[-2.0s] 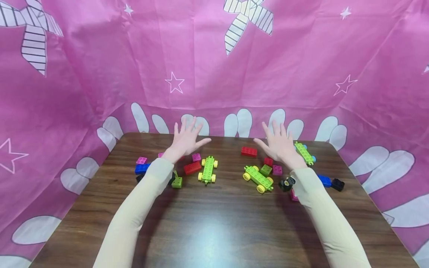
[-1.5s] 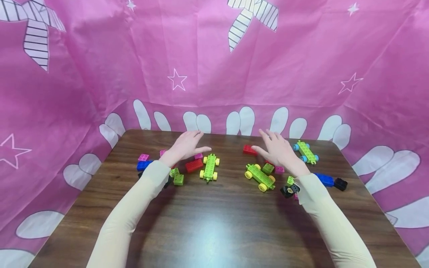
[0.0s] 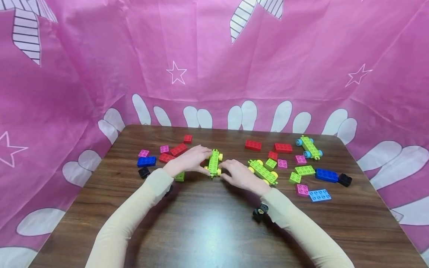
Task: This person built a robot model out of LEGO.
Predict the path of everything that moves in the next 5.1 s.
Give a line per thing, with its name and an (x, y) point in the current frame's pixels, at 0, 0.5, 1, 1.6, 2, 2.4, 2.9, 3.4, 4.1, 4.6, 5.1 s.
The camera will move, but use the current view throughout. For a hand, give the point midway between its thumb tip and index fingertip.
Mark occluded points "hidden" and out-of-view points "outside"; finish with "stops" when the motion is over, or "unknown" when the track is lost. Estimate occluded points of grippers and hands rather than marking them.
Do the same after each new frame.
lime green LEGO car base with yellow wheels: (214, 163) (217, 164) (219, 166) (220, 167) (223, 169) (224, 170) stops
left hand: (216, 165) (218, 167) (218, 168) (219, 171) (222, 173) (222, 174) (223, 175) (222, 173) (203, 149) stops
right hand: (223, 173) (226, 174) (230, 176) (231, 177) (234, 177) (234, 173) (234, 175) stops

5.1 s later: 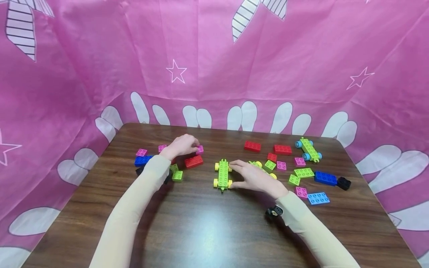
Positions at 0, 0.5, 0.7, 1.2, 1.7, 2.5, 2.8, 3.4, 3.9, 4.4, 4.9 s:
small pink square LEGO brick: (199, 150) (200, 149) (201, 149) (201, 150) (203, 149) (212, 156) (215, 159) (219, 163) (222, 165) stops
left hand: (203, 149) (204, 151) (204, 151) (204, 151) (206, 148) (215, 157) (218, 160) (223, 166) (225, 167) stops

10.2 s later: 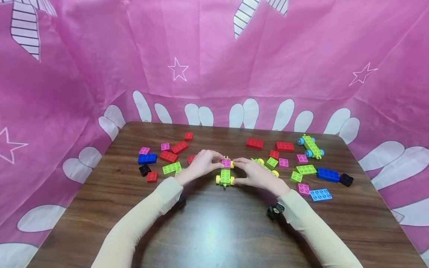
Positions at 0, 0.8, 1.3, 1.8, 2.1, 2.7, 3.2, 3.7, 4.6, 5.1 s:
lime green 2x4 LEGO plate: (172, 167) (172, 167) (172, 167) (172, 167) (172, 167) (172, 167) (172, 167) (172, 167) (183, 159) (206, 160)
left hand: (229, 164) (229, 164) (228, 165) (226, 164) (214, 161) (186, 163) (173, 168) (171, 172) (181, 161) (205, 162)

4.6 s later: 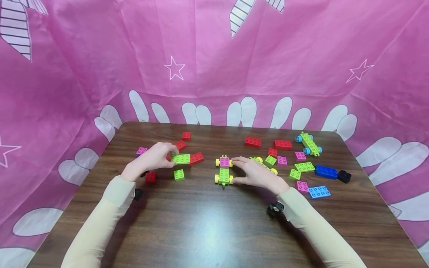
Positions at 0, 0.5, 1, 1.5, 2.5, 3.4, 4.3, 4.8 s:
lime green 2x4 LEGO plate: (181, 159) (204, 159) (216, 160) (218, 160) (220, 161) (221, 162) (224, 163) (224, 163)
left hand: (179, 161) (204, 161) (216, 162) (219, 162) (223, 164) (228, 164) (232, 164) (231, 165)

